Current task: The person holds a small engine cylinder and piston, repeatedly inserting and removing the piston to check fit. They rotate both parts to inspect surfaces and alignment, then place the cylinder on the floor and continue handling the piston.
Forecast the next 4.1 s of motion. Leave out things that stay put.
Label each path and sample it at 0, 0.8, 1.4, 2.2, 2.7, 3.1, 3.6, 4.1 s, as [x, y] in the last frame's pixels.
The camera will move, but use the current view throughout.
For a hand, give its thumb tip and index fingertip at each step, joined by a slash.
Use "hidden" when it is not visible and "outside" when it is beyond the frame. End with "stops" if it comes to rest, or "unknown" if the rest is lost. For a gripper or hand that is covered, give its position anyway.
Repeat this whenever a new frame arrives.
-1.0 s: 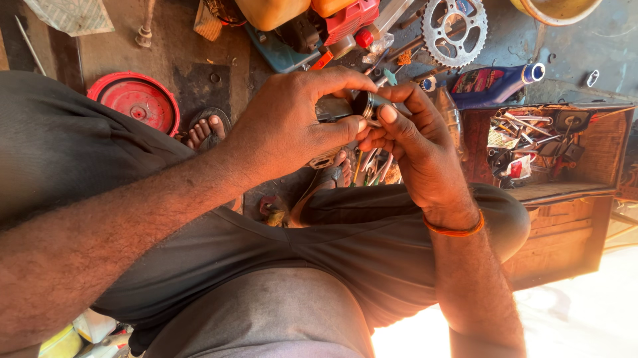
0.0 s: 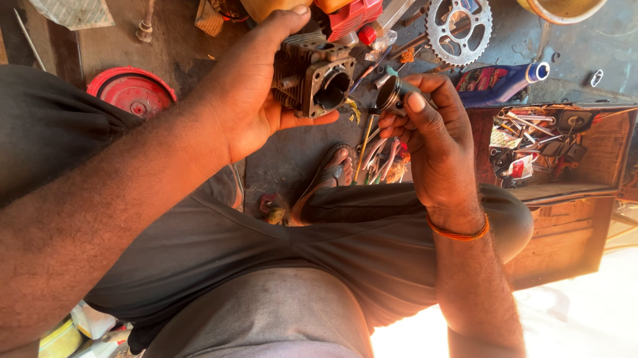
finned metal engine cylinder: [313, 76] [277, 33] [271, 27] [284, 32] [282, 33] [284, 35] [286, 34] [288, 40]
small dark metal piston: [395, 95] [450, 73] [444, 73] [452, 73] [465, 70] stops
left hand: [304, 10]/[326, 29] outside outside outside outside outside outside outside
right hand: [419, 98]/[406, 88] [476, 76]/[464, 78] [470, 78]/[461, 71] [473, 79]/[468, 69] [486, 77]/[479, 71] [486, 74]/[479, 67] [488, 72]/[475, 69] [488, 75]/[473, 77]

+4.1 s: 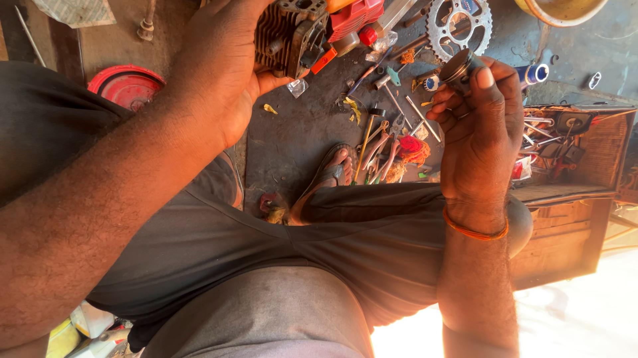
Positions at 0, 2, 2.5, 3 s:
small dark metal piston: [462, 71] [448, 75] [448, 76] [439, 78]
right hand: [488, 75]/[474, 78] [471, 78]/[461, 72] [470, 80]/[461, 74] [461, 81]/[452, 76]

